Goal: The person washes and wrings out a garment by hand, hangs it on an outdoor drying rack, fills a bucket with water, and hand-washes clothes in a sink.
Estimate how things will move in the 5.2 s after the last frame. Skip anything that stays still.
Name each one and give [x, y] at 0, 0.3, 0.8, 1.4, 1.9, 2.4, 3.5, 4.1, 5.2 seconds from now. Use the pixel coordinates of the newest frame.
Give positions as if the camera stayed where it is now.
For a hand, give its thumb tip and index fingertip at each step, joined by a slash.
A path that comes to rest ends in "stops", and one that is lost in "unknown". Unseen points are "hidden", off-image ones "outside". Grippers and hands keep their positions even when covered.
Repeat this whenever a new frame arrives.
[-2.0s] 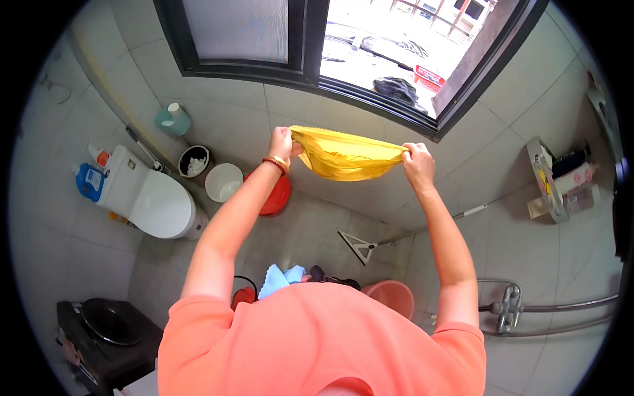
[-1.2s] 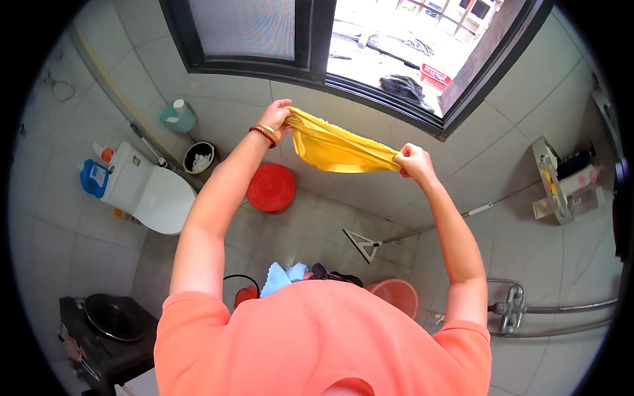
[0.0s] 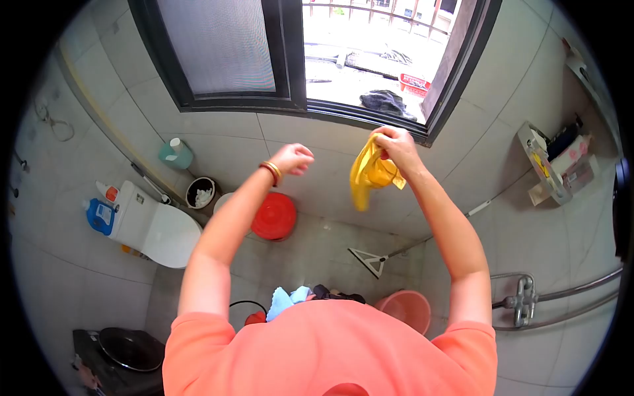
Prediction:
yellow underwear: [372, 170] [386, 195] [358, 171] [368, 204] [360, 165] [352, 169] [247, 152] [182, 185] [189, 198]
left hand: [312, 159]/[311, 158] [351, 212]/[348, 212] [328, 189]/[326, 187] [326, 185]/[326, 181] [296, 145]/[304, 143] [283, 138]/[289, 136] [203, 120]/[210, 116] [149, 152]/[150, 156] [151, 193]/[150, 192]
right hand: [380, 136]/[374, 138] [382, 129]/[376, 131] [388, 128]/[380, 129] [417, 153]/[411, 152] [424, 167]/[421, 166] [418, 155]/[411, 154] [343, 124]/[341, 126] outside outside

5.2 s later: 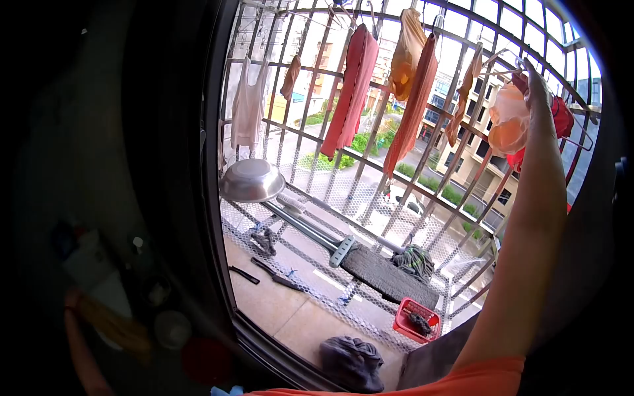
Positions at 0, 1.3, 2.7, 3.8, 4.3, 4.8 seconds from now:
yellow underwear: [114, 325] [115, 321] [83, 355] [98, 357] [125, 369] [139, 388]
white clothes hanger with blue tips: [507, 63] [489, 173] outside [117, 336] [125, 354] [127, 361]
left hand: [82, 297]/[83, 294] [89, 299]/[90, 294] [68, 321]/[74, 319] [67, 310]/[71, 305] [79, 318]/[82, 317] [97, 354]/[91, 335]
right hand: [524, 59]/[520, 62] [450, 186]/[447, 190] outside [134, 359]/[135, 362] [134, 364]/[147, 367] [136, 366]/[149, 366]

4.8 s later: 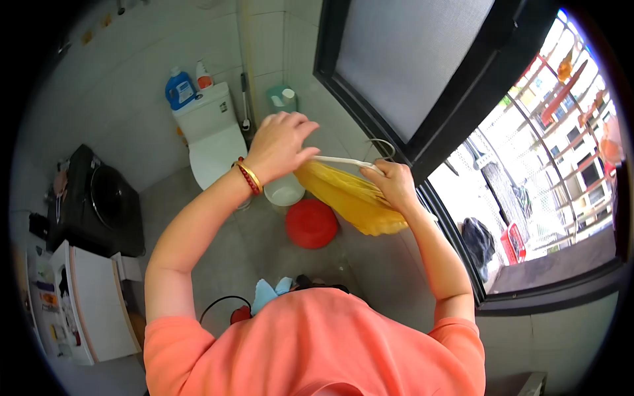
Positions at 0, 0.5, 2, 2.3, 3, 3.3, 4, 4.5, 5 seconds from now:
yellow underwear: [355, 198] [351, 189] [452, 277] [501, 290] [548, 102] [508, 62] [512, 28] [523, 62] [517, 25]
white clothes hanger with blue tips: [359, 163] [341, 143] [458, 200] [527, 216] [558, 89] [526, 50] [525, 2] [535, 13] hidden
left hand: [313, 151]/[316, 128] [343, 148]/[335, 151] [445, 196]/[440, 196] [511, 206]/[507, 205] [497, 110]/[514, 108] [494, 111]/[507, 104] [491, 112]/[500, 109] stops
right hand: [365, 171]/[373, 176] [437, 187]/[443, 168] [484, 309]/[484, 280] [516, 351]/[524, 320] [544, 120]/[547, 110] [522, 59]/[521, 53] [519, 0]/outside [527, 10]/[525, 12] outside

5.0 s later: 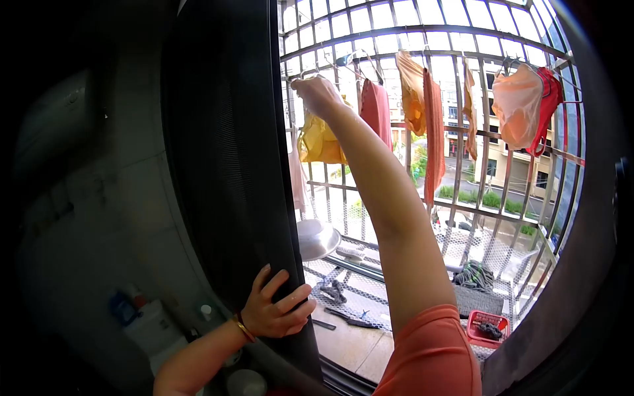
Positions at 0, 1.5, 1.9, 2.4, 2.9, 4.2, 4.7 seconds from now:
yellow underwear: [321, 139] [317, 137] [339, 107] [340, 104] [340, 98] [477, 134] [426, 125]
white clothes hanger with blue tips: [315, 77] [312, 84] [321, 80] [322, 83] [320, 79] [459, 66] [430, 59]
right hand: [304, 90]/[293, 90] [303, 97]/[297, 99] [297, 92]/[294, 94] [301, 93]/[298, 97] [297, 91]/[296, 94] [481, 72]/[479, 70] [449, 65]/[450, 68]

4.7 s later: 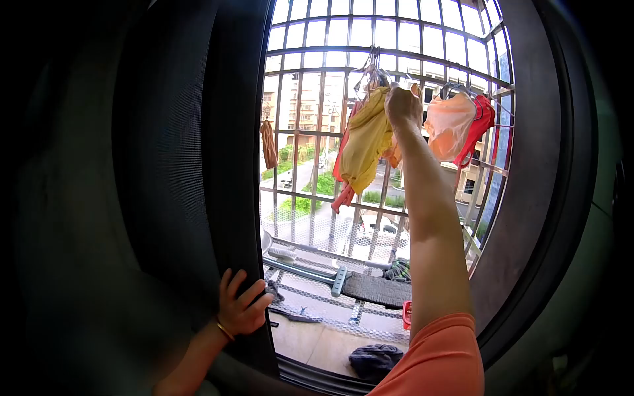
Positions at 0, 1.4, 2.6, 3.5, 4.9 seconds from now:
yellow underwear: [365, 141] [295, 170] hidden [242, 159] [260, 206]
white clothes hanger with blue tips: [378, 84] [290, 129] [272, 69] [250, 133] [268, 146]
left hand: [260, 305]/[268, 299] [262, 307]/[270, 301] [265, 309]/[274, 310] [262, 322]/[267, 320] [263, 311]/[273, 312]
right hand: [394, 92]/[394, 93] [319, 121]/[321, 122] [264, 78]/[263, 75] [255, 152]/[258, 150] [278, 206]/[278, 206]

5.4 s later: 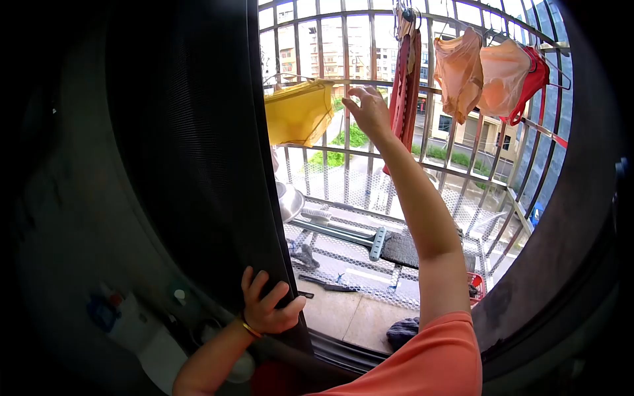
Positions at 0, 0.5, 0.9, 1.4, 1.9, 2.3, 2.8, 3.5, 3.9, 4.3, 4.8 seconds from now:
left hand: [294, 306]/[303, 303] [295, 308]/[305, 307] [290, 314]/[296, 310] outside outside outside outside outside outside outside outside
right hand: [345, 100]/[352, 91] [304, 162]/[305, 162] [295, 253]/[288, 255] [344, 356]/[336, 358] outside unknown

